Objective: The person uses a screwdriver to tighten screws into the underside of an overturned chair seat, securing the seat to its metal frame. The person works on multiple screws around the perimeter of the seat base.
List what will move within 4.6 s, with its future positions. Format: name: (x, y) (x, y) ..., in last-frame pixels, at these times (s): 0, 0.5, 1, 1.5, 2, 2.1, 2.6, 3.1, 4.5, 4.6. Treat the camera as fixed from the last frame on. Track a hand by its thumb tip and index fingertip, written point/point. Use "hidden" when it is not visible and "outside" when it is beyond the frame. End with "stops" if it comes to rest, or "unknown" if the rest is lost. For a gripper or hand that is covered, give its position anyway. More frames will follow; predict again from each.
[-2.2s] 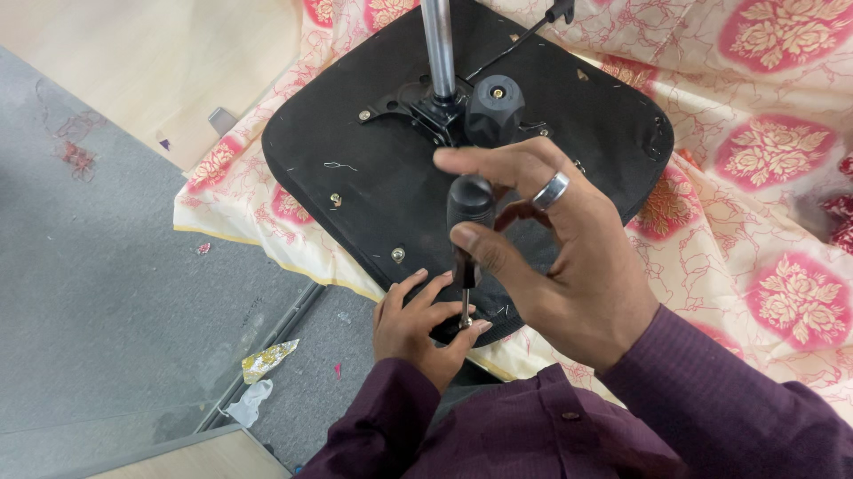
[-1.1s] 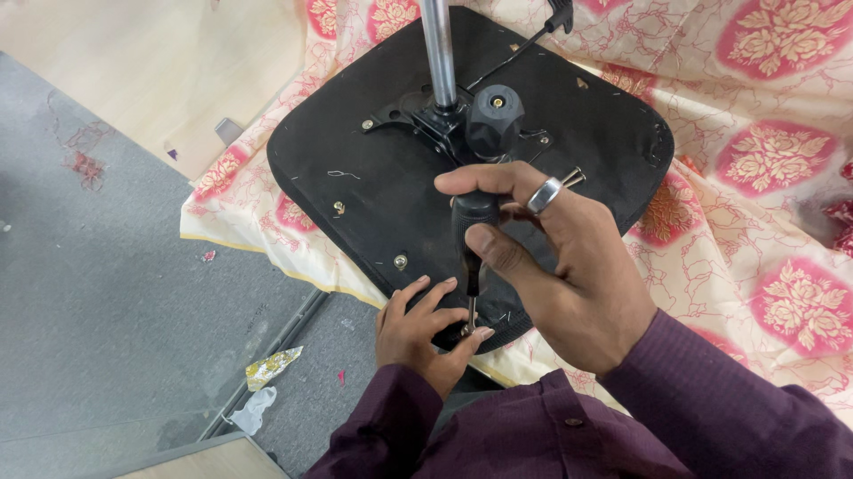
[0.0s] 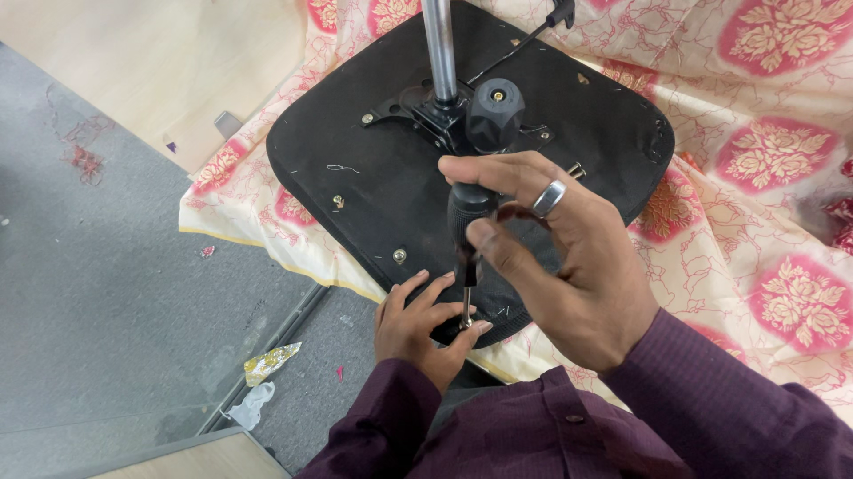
black-handled screwdriver: (469, 242) (504, 241) (523, 228) (525, 226) (526, 225) (525, 225) (523, 227) (527, 228) (536, 225) (536, 226)
metal screw with washer: (467, 323) (469, 323) (468, 320) (469, 322) (471, 317) (471, 317) (471, 321) (466, 324) (458, 341) (457, 341)
left hand: (483, 333)/(468, 320) (481, 331)/(471, 323) (482, 334)/(465, 322) (475, 328)/(468, 319) (477, 326)/(475, 309) (478, 325)/(479, 306) (475, 328)/(476, 309) (470, 337)/(460, 326) stops
right hand: (477, 236)/(449, 171) (483, 231)/(488, 188) (513, 210)/(526, 171) (515, 210)/(529, 169) (514, 209)/(525, 168) (514, 209)/(525, 167) (511, 216)/(519, 173) (514, 213)/(525, 172) (525, 212)/(533, 172) (525, 213)/(534, 170)

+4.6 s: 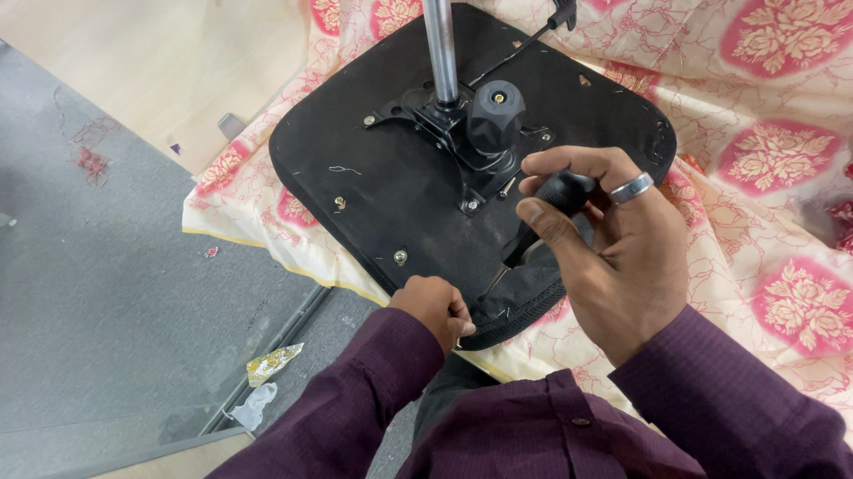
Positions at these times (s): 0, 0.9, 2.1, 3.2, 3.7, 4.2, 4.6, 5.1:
black-handled screwdriver: (536, 225) (548, 252) (591, 254) (606, 254) (560, 235) (517, 216) (476, 211) (460, 211)
metal screw with washer: (458, 341) (483, 177) hidden (533, 213) (533, 213) hidden hidden hidden
left hand: (469, 329)/(463, 330) (468, 166)/(482, 173) (549, 223)/(543, 199) (546, 254)/(541, 235) (523, 273)/(531, 307) (426, 265)/(423, 256) (405, 287)/(409, 268) (417, 296)/(416, 277)
right hand: (525, 212)/(534, 170) (472, 210)/(487, 162) (546, 209)/(553, 207) (595, 177)/(601, 182) (583, 165)/(589, 166) (525, 207)/(559, 155) (478, 217)/(506, 162) (464, 225)/(470, 163)

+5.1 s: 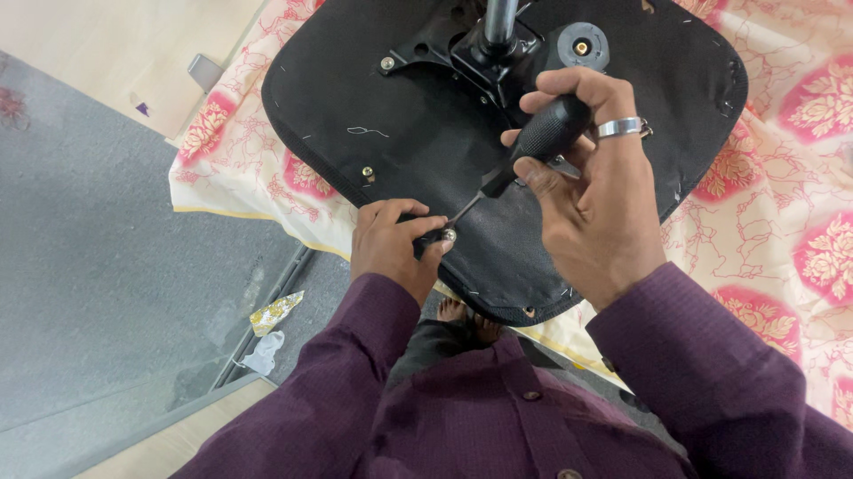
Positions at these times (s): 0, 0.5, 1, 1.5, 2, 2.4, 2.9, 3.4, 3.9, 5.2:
black-handled screwdriver: (522, 157) (507, 148) (507, 151) (512, 150) (509, 145) (522, 134) (537, 124) (528, 130) (519, 133) (508, 148)
metal screw with washer: (449, 236) (449, 236) (449, 236) (449, 236) (449, 236) (449, 236) (449, 236) (449, 236) (449, 236) (481, 233)
left hand: (445, 245)/(443, 224) (444, 231)/(451, 228) (424, 227)/(440, 205) (410, 222)/(431, 205) (404, 220)/(425, 205) (406, 211)/(425, 195) (403, 215)/(422, 199) (407, 217)/(423, 204) (428, 251)/(444, 229) (454, 257)/(451, 245)
right hand: (523, 174)/(545, 91) (500, 151)/(511, 72) (494, 145)/(522, 67) (506, 145)/(524, 75) (509, 136)/(519, 66) (519, 137)/(527, 62) (536, 123)/(548, 43) (526, 133)/(533, 57) (506, 138)/(525, 56) (490, 166)/(493, 83)

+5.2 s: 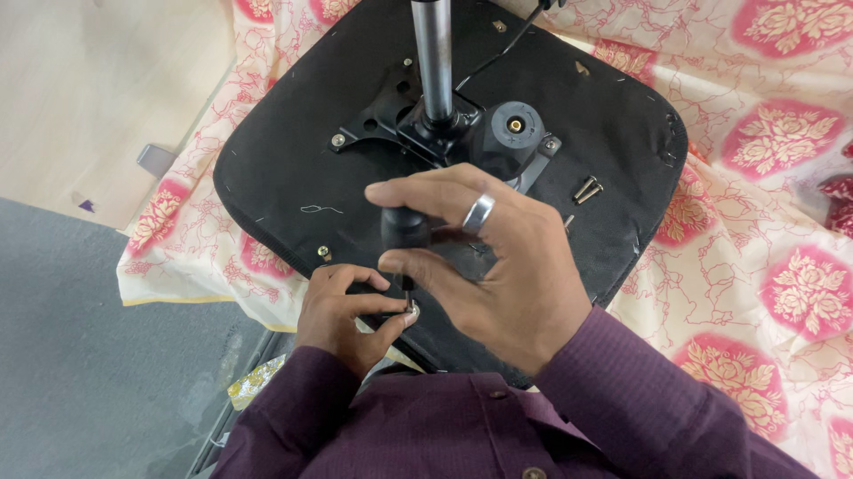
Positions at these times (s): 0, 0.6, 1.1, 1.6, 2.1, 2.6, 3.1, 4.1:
black-handled screwdriver: (405, 246) (420, 242) (423, 241) (425, 251) (425, 249) (427, 251) (417, 249) (408, 240)
right hand: (394, 262)/(379, 192) (416, 253)/(388, 180) (406, 264)/(392, 189) (414, 277)/(393, 222) (403, 274)/(391, 212) (388, 285)/(393, 221) (424, 273)/(391, 217) (412, 246)/(378, 183)

